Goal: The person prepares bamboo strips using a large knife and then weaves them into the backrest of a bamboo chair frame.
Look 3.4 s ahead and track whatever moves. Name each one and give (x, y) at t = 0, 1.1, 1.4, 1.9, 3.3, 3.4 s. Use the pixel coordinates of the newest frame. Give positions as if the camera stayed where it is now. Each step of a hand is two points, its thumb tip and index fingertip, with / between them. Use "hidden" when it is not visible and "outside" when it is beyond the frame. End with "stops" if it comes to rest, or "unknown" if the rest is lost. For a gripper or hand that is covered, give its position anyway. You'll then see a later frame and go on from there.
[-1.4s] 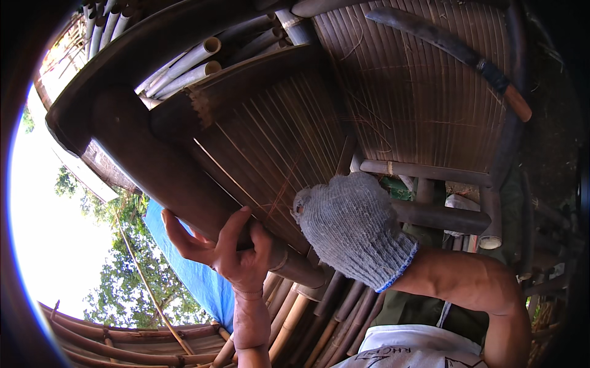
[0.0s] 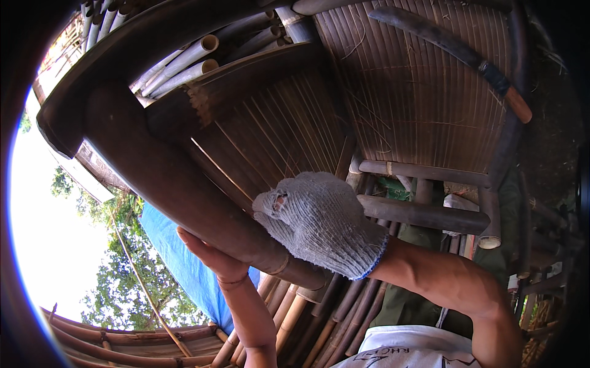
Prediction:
left hand: (174, 237)/(191, 197) (172, 239)/(185, 201) (171, 242)/(186, 199) (220, 226)/(230, 208) (196, 270)/(196, 261) (211, 286)/(213, 276)
right hand: (264, 218)/(268, 209) (267, 223)/(269, 213) (262, 224)/(260, 196) (302, 224)/(300, 187) (502, 99)/(502, 70) (504, 97)/(503, 69)

